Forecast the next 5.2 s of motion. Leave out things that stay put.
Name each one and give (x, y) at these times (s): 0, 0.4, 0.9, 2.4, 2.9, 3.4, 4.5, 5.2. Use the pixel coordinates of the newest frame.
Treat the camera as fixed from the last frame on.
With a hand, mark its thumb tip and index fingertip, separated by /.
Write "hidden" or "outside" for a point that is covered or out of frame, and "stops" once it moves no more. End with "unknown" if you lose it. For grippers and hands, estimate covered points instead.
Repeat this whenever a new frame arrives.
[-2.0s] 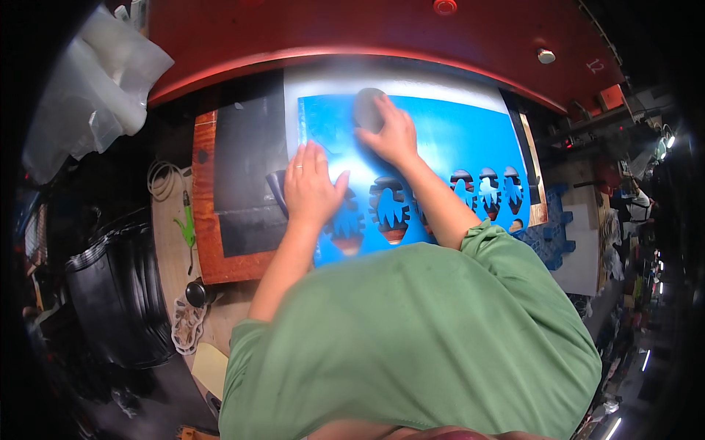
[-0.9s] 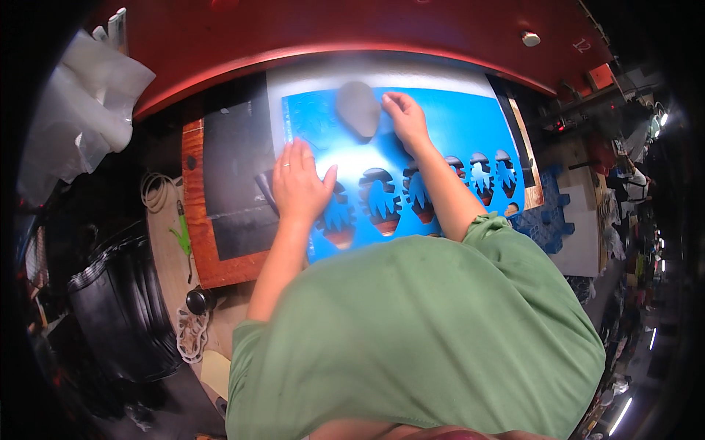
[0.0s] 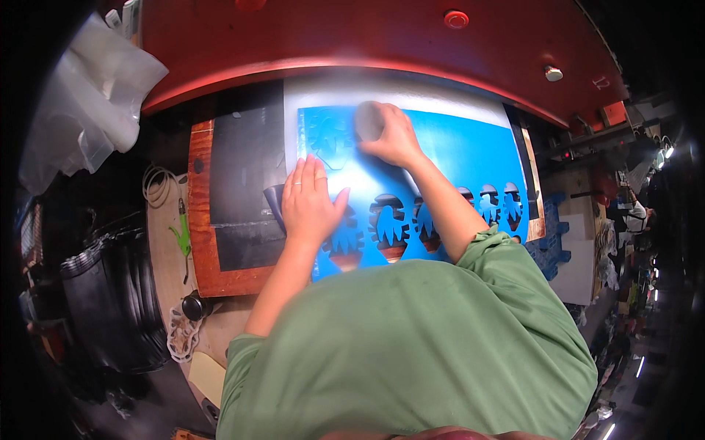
grey oval cutting die: (370, 123) (371, 126) (386, 131) hidden hidden hidden (380, 117) (444, 111)
blue sheet with cut-out holes: (405, 187) (405, 187) (414, 187) (427, 113) (423, 118) (420, 130) (413, 187) (413, 184)
left hand: (343, 188)/(318, 162) (344, 188)/(318, 163) (335, 211)/(312, 183) (321, 125)/(305, 129) (321, 129)/(305, 133) (317, 141)/(299, 150) (378, 178)/(358, 143) unknown
right hand: (364, 144)/(375, 104) (367, 147)/(373, 104) (435, 157)/(449, 136) (566, 67)/(554, 72) (542, 80)/(533, 93) (451, 151)/(462, 138) (371, 136)/(394, 104) (438, 115)/(450, 103)

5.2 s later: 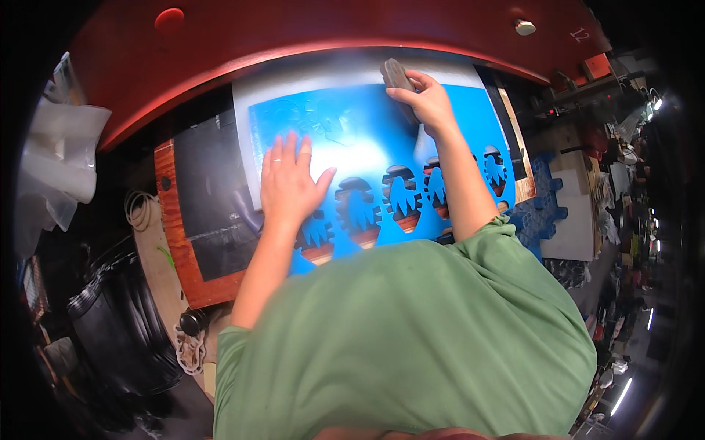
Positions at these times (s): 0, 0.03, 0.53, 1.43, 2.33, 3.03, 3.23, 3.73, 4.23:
grey oval cutting die: (399, 86) (396, 84) (372, 105) (381, 109) (381, 109) (378, 103) (374, 101) (428, 93) (390, 99)
right hand: (389, 92)/(405, 76) (386, 93)/(403, 74) (361, 125)/(382, 93) (419, 90)/(424, 86) (417, 101)/(425, 96) (375, 119)/(395, 87) (362, 124)/(381, 83) (416, 84)/(429, 74) (376, 112)/(395, 84)

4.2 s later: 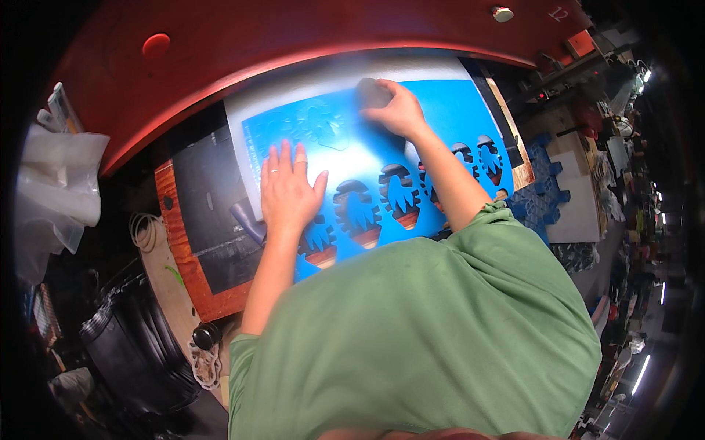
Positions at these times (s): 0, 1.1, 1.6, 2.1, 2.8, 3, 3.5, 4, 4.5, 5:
grey oval cutting die: (373, 99) (382, 92) (376, 99) (390, 103) (387, 103) (376, 99) (377, 101) (386, 101) hidden hidden
blue sheet with cut-out holes: (377, 165) (377, 165) (377, 165) (378, 162) (381, 167) (375, 163) (376, 165) (380, 164) (400, 138) (415, 130)
right hand: (361, 113)/(377, 83) (371, 102)/(387, 78) (367, 119)/(382, 84) (443, 127)/(455, 111) (388, 129)/(399, 85) (384, 121)/(387, 76) (381, 126)/(389, 82) (395, 120)/(401, 81) (528, 88)/(525, 87) (554, 53)/(544, 62)

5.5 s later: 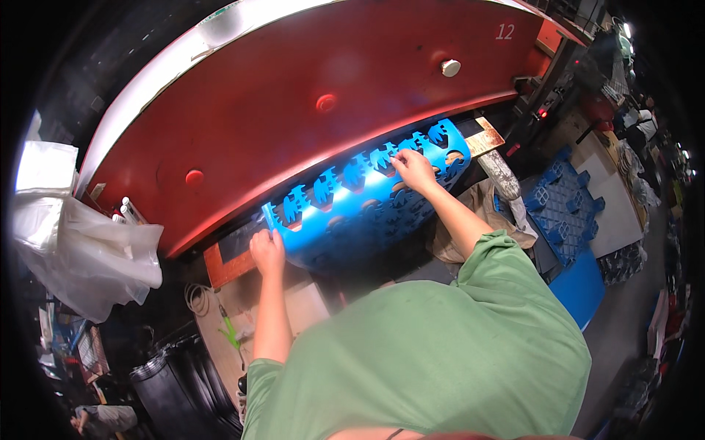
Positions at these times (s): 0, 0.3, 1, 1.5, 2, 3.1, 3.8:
grey oval cutting die: hidden hidden (352, 173) (373, 151) stops
blue sheet with cut-out holes: (363, 178) (354, 178) (363, 209) (362, 207) (362, 207) (361, 201) (342, 174)
left hand: (275, 231)/(271, 238) (270, 233)/(266, 240) (337, 220)/(327, 200) (345, 217)/(334, 194) unknown
right hand: (393, 160)/(398, 160) (386, 162)/(391, 161) (352, 190)/(352, 158) (369, 140)/(368, 140) (373, 159)/(379, 136) (406, 224)/(414, 206) (415, 63)/(420, 73)

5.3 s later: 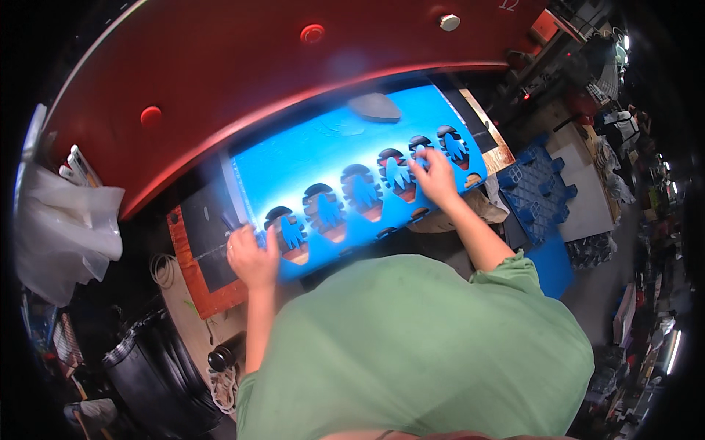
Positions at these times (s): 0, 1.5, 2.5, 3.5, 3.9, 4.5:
grey oval cutting die: (374, 107) (419, 116) (431, 112) hidden hidden hidden
blue sheet with cut-out holes: (347, 167) (372, 191) (374, 177) (326, 133) (345, 130) (338, 140)
white cutting board: (336, 130) (356, 153) (363, 144) hidden hidden (333, 103)
left hand: (274, 227)/(258, 228) (313, 220)/(301, 194) (289, 275)/(267, 269) (245, 183)/(233, 185) (232, 191)/(220, 195) (233, 217)/(223, 225)
right hand: (411, 167)/(418, 157) (414, 134)/(421, 103) (438, 201)/(448, 185) (424, 59)/(428, 64) (384, 136)/(392, 127) (407, 162)/(408, 148)

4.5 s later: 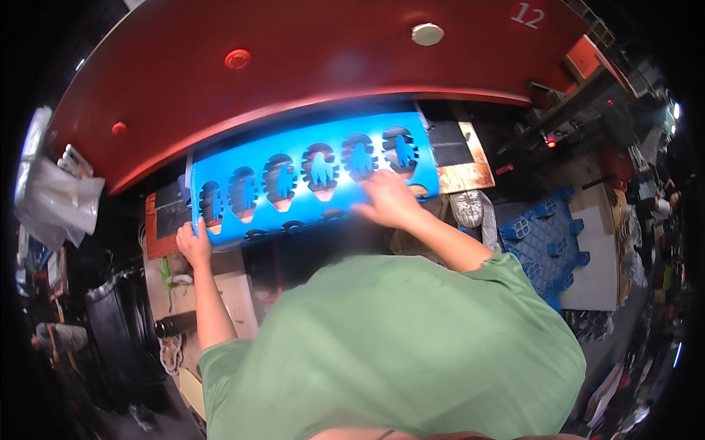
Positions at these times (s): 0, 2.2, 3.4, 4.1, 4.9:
blue sheet with cut-out holes: (303, 165) (320, 237) (317, 238) (310, 244) (295, 258)
white cutting board: (303, 126) (302, 187) stops
blue notched cut-out piece: hidden (451, 165) (452, 142) (369, 133) (346, 187)
blue notched cut-out piece: hidden (337, 202) (337, 202) (337, 202) (335, 217)
left hand: (200, 222)/(193, 226) (330, 280)/(323, 272) (363, 269)/(343, 247) (360, 274)/(352, 259) (369, 282)/(359, 275)
right hand: (356, 202)/(365, 186) (496, 160)/(473, 159) (457, 132)/(453, 134) (389, 132)/(388, 127) (351, 212)/(340, 200)

